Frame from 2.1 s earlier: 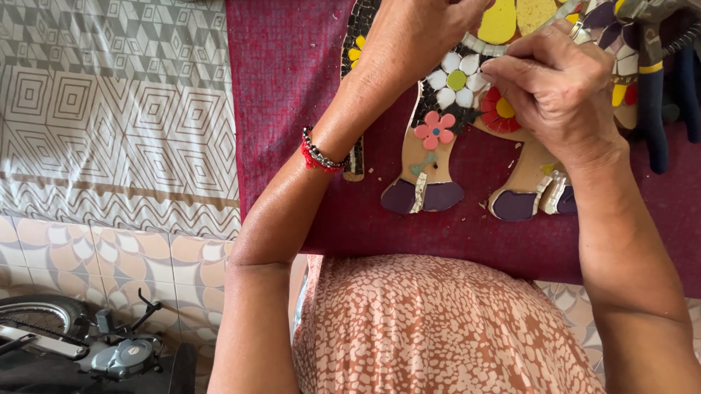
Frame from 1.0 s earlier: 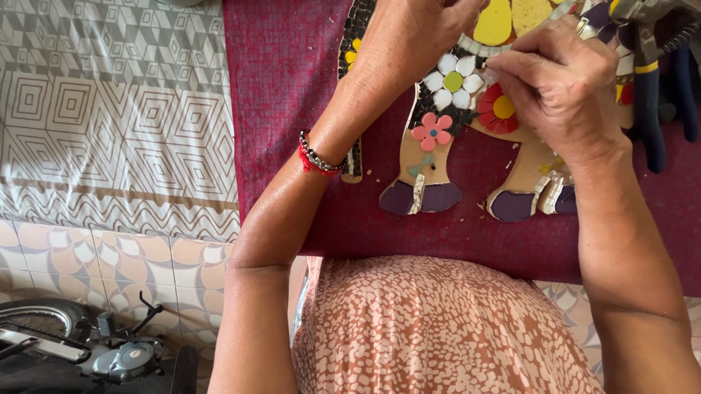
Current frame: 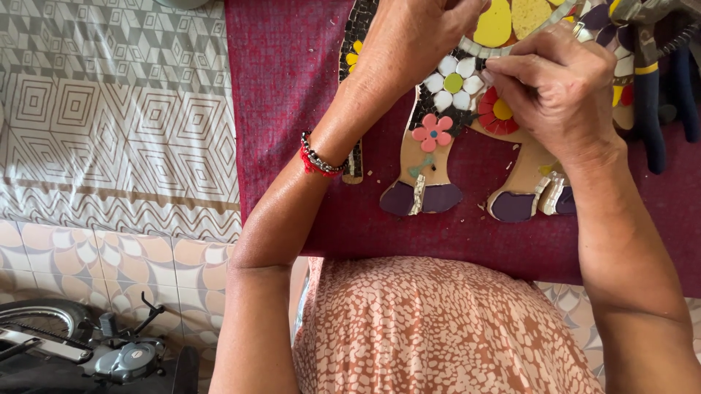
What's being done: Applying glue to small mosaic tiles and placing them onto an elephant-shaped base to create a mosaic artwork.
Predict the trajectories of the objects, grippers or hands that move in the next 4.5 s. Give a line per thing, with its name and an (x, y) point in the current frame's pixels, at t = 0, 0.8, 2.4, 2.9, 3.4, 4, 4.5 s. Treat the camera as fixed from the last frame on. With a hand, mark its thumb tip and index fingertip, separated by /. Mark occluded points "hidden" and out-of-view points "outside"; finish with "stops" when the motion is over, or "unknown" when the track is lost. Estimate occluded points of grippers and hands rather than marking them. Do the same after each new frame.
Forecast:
small black mosaic tile: hidden hidden hidden hidden hidden (490, 5) outside
left hand: outside/(436, 9) outside/(414, 10) outside outside outside (456, 9)/(473, 5) (500, 5)/outside
right hand: (481, 58)/(494, 65) (495, 81)/(487, 74) unknown

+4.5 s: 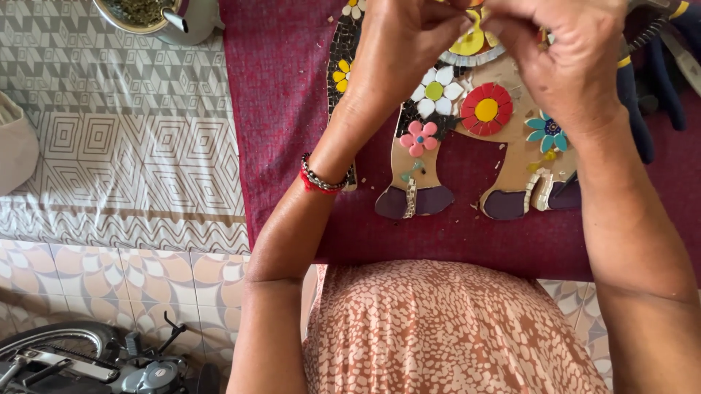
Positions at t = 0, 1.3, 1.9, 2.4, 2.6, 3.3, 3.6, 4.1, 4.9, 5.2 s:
small black mosaic tile: (474, 15) (477, 43) (481, 76) (470, 78) (472, 77) (470, 77) hidden hidden hidden hidden
left hand: (467, 23)/(453, 17) (482, 48)/(478, 39) (443, 5)/(427, 20) (441, 6)/(420, 20) (438, 8)/(417, 24) (439, 10)/(416, 28) (415, 25)/(422, 23) (446, 71)/(471, 13) (396, 46)/(414, 28) (413, 35)/(427, 22)
right hand: (472, 17)/(480, 16) (471, 30)/(481, 32) (476, 71)/(485, 70) (468, 73)/(475, 73) (469, 67)/(477, 70) (479, 67)/(479, 73) (503, 69)/(482, 65) (497, 85)/(467, 81) (497, 84)/(469, 79) (500, 81)/(473, 74)

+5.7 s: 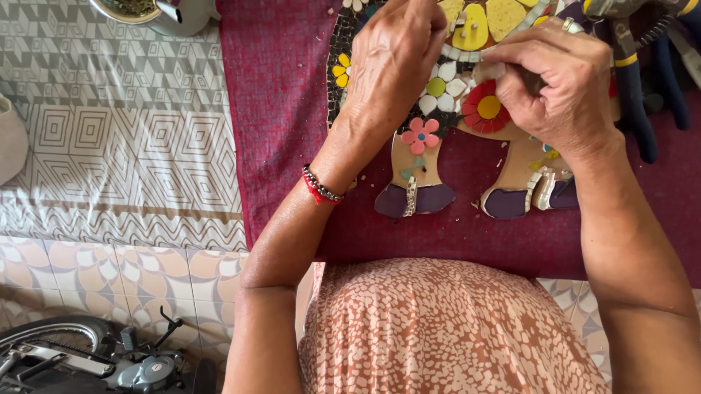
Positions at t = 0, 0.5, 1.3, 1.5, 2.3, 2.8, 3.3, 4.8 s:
small black mosaic tile: hidden (479, 47) (484, 57) (482, 60) (472, 71) (462, 74) (460, 75) hidden
left hand: (434, 26)/(430, 26) (463, 45)/(463, 2) (476, 60)/(447, 19) (478, 63)/(451, 23) (471, 73)/(443, 35) (428, 30)/(417, 31) (425, 31)/(420, 36) (417, 42)/(424, 32)
right hand: (484, 53)/(484, 56) (476, 44)/(482, 42) (489, 51)/(492, 50) (483, 55)/(487, 56) (479, 56)/(481, 68) (456, 68)/(470, 64) (460, 63)/(467, 69) (454, 95)/(464, 81)

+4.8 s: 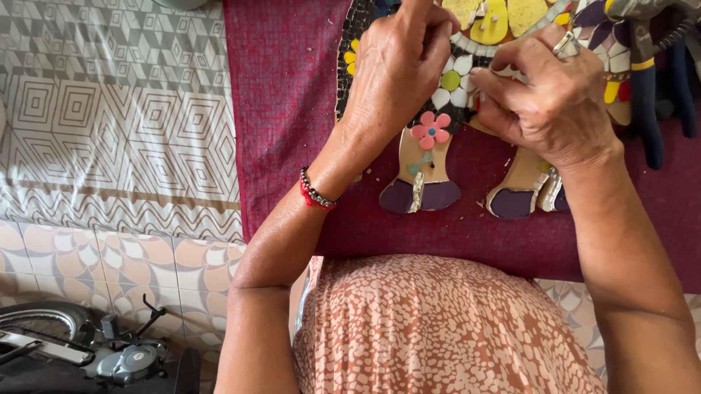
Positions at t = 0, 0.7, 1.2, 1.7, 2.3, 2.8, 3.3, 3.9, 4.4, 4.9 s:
small black mosaic tile: hidden hidden (500, 41) (500, 51) (496, 56) (485, 75) hidden hidden hidden hidden
left hand: (435, 31)/(444, 21) (466, 11)/(461, 13) (483, 43)/(484, 20) (481, 57)/(502, 1) (472, 50)/(497, 9) (447, 73)/(506, 38) (452, 71)/(514, 44) (445, 77)/(506, 31) (443, 77)/(506, 34) (439, 79)/(508, 34)
right hand: (468, 90)/(478, 76) (511, 48)/(501, 46) (504, 43)/(509, 32) (498, 47)/(508, 49) (496, 47)/(505, 51) (484, 57)/(495, 65) (486, 55)/(506, 71) (504, 77)/(489, 68) stops

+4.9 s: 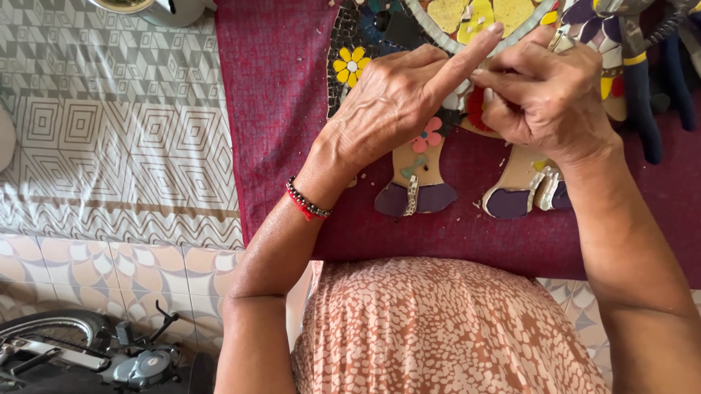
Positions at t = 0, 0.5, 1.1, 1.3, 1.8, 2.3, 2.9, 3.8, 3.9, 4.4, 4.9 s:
small black mosaic tile: hidden hidden hidden hidden hidden (477, 16) (490, 27) (486, 39) (492, 42) (479, 68) (475, 70)
left hand: (426, 80)/(488, 34) (428, 84)/(494, 39) (436, 84)/(480, 46) (441, 81)/(485, 42) (425, 112)/(492, 31) (397, 61)/outside (486, 26)/(470, 18) (478, 35)/(455, 3) (460, 25)/(449, 4) (434, 32)/(440, 7) (438, 31)/(442, 6)
right hand: (487, 76)/(471, 69) (485, 78)/(471, 66) (481, 79)/(473, 70) (480, 82)/(473, 69) (516, 26)/(509, 31) (476, 9)/(482, 12) (485, 17)/(494, 12) (490, 24)/(500, 31) (486, 35)/(500, 38) (478, 60)/(486, 64) (479, 56)/(485, 66)

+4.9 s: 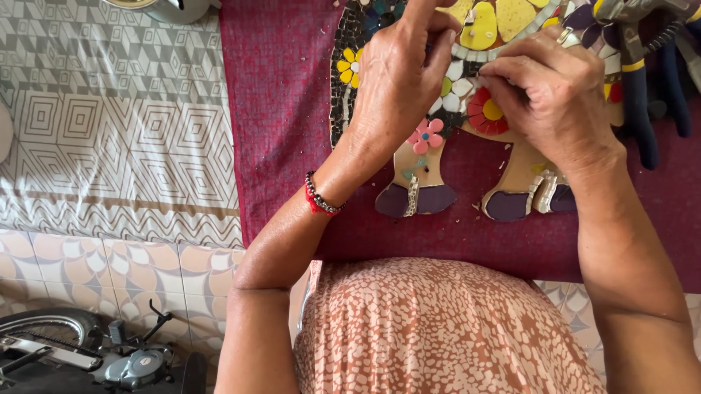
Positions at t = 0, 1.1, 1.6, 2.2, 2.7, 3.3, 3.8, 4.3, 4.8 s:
left hand: (443, 36)/(448, 12) (441, 48)/(460, 9) (432, 71)/(464, 2) (443, 84)/(478, 23) (426, 88)/(471, 19) (431, 85)/(486, 22) (434, 83)/(485, 27) (511, 50)/outside outside
right hand: (483, 62)/(489, 71) (484, 87)/(482, 85) (487, 87)/(480, 81) (481, 88)/(477, 75) (503, 81)/(484, 70) (493, 77)/(477, 63) (494, 77)/(480, 63) (525, 36)/(542, 29) (569, 67)/outside

